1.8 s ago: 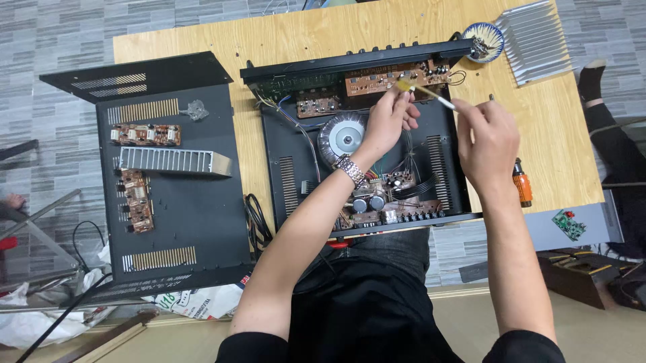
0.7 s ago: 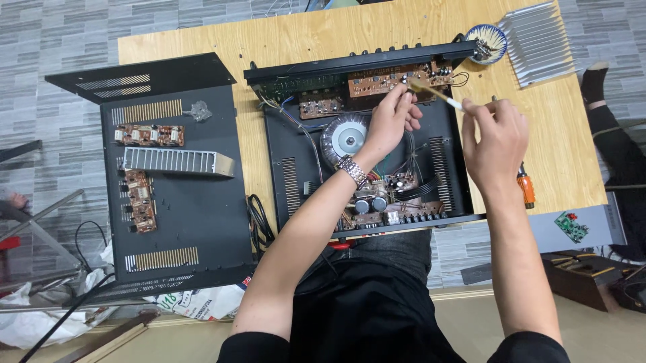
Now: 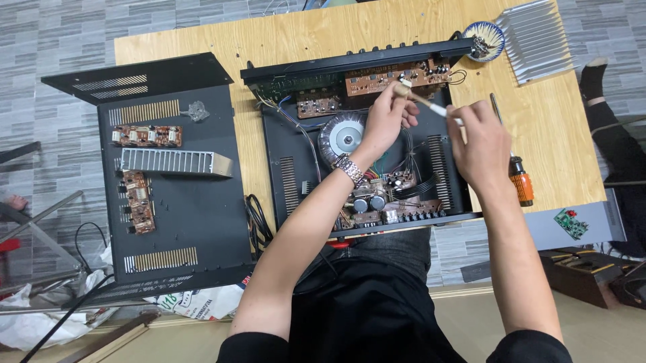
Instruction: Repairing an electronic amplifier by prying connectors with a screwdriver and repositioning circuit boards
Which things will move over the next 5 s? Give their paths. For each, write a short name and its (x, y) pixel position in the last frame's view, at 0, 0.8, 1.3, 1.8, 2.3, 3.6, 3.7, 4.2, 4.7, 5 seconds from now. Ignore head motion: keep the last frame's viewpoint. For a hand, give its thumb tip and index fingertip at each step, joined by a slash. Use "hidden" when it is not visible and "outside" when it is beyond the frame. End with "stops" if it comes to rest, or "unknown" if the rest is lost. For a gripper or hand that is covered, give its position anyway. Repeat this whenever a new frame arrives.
cable with white connector: (406, 84) (394, 73) (396, 70) stops
left hand: (402, 94)/(411, 98) (391, 81)/(394, 79) (388, 76)/(394, 73) (391, 77)/(396, 74) (391, 77)/(396, 72) (393, 77)/(396, 72) (393, 77)/(396, 72) (394, 77)/(397, 73) (395, 78)/(397, 73) (391, 82)/(397, 74)

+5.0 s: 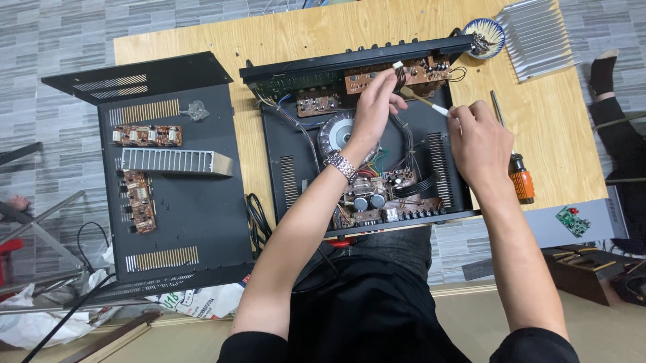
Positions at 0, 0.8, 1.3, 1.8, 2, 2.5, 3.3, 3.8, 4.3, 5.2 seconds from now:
toothbrush with yellow bristles: (433, 106) (440, 95) (433, 98) (435, 108) (443, 96) (421, 54) (429, 64) stops
cable with white connector: (398, 67) (399, 69) (398, 71) (396, 71) (399, 71) (393, 75) stops
left hand: (390, 80)/(396, 72) (393, 79)/(399, 73) (398, 91)/(401, 75) (396, 90)/(403, 74) (398, 90)/(402, 77) (394, 78)/(403, 85) stops
right hand: (453, 117)/(454, 114) (459, 110)/(459, 108) (450, 114)/(454, 111) (451, 125)/(453, 124) (460, 116)/(459, 109) (429, 31)/(444, 53) (442, 45)/(446, 61) (441, 47)/(446, 61) (441, 43)/(446, 62) (443, 42)/(446, 58)

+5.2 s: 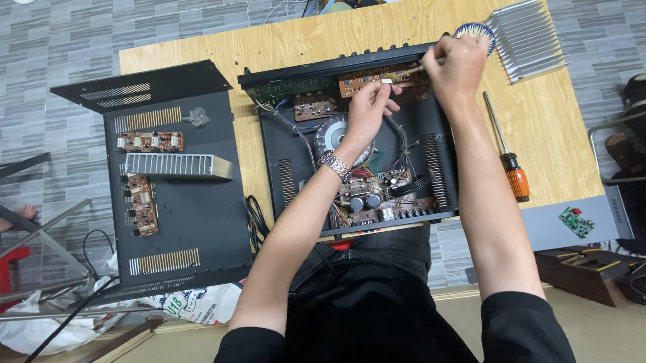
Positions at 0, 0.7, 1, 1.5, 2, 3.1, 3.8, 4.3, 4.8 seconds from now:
toothbrush with yellow bristles: (422, 68) (434, 58) (419, 63) (420, 60) (420, 63) (388, 77) (386, 82) stops
cable with white connector: (387, 82) (389, 82) (392, 81) (401, 94) (389, 81) hidden hidden hidden hidden
left hand: (387, 84)/(396, 89) (389, 85)/(396, 92) (392, 86)/(397, 90) (406, 101)/(405, 100) (382, 86)/(385, 65) (382, 89)/(386, 86) (380, 92)/(384, 88) (363, 93)/(380, 86) (367, 89)/(381, 86)
right hand: (433, 45)/(437, 61) (451, 32)/(460, 30) (432, 41)/(440, 34) (431, 39)/(438, 55) (400, 72)/(402, 65) (397, 85)/(393, 74) (396, 87)/(394, 78) (394, 86)/(395, 79) (395, 86)/(398, 81)

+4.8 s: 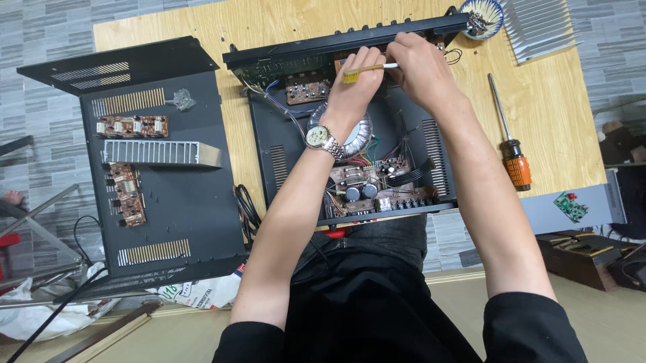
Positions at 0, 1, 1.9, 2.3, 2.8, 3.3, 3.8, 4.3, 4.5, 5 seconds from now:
toothbrush with yellow bristles: (384, 67) (418, 53) (428, 58) (429, 63) (430, 59) (418, 63) (438, 57) (425, 62) (435, 57) (426, 52)
left hand: (364, 71)/(379, 68) (368, 74)/(378, 68) (356, 84)/(379, 65) (355, 88)/(379, 63) (354, 85)/(375, 67) (355, 87)/(376, 66) (352, 89)/(376, 64) (357, 87)/(378, 64) (357, 84)/(379, 62) (371, 75)/(378, 63)
right hand: (394, 67)/(398, 62) (428, 44)/(448, 63) (434, 49)/(451, 65) (426, 59)/(446, 71) (440, 48)/(456, 67) (425, 57)/(444, 70) (453, 48)/(466, 63) (428, 55)/(450, 68) (441, 47)/(458, 60) (442, 50)/(454, 55)

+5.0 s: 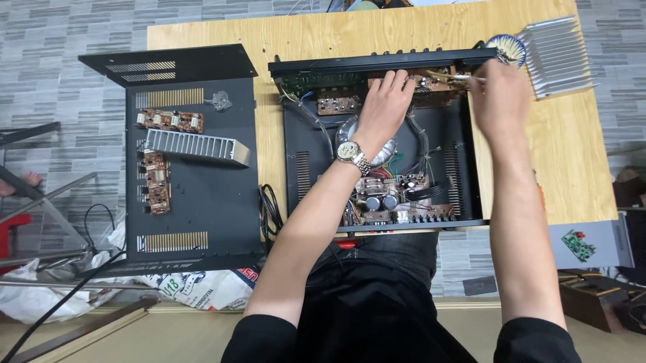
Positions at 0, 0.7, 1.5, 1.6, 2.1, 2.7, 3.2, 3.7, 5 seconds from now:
toothbrush with yellow bristles: (454, 78) (430, 68) (427, 71) (451, 69) (482, 86) (471, 88) (465, 100) (465, 94) (451, 95)
left hand: (403, 93)/(411, 83) (436, 118)/(420, 121) (430, 114)/(423, 113) (405, 105)/(423, 97) (389, 103)/(416, 79) (392, 101)/(409, 83) (398, 96)/(409, 82) stops
right hand: (470, 77)/(481, 82) (446, 70)/(456, 67) (444, 72)/(458, 70) (469, 74)/(481, 71) (489, 92)/(484, 82) (480, 108)/(475, 98) (477, 121)/(473, 109) (477, 115)/(471, 100) (462, 115)/(457, 104)

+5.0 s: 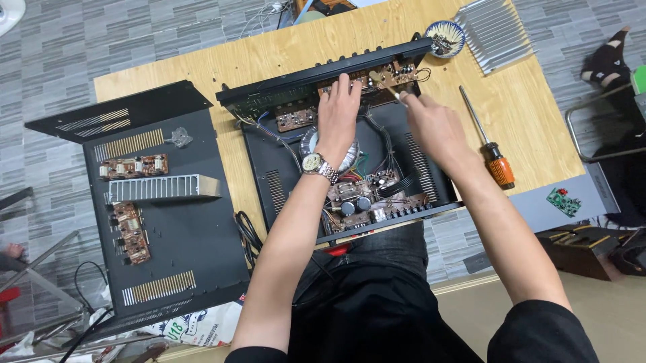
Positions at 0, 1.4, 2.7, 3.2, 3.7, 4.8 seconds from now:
toothbrush with yellow bristles: (395, 94) (399, 93) (472, 149) stops

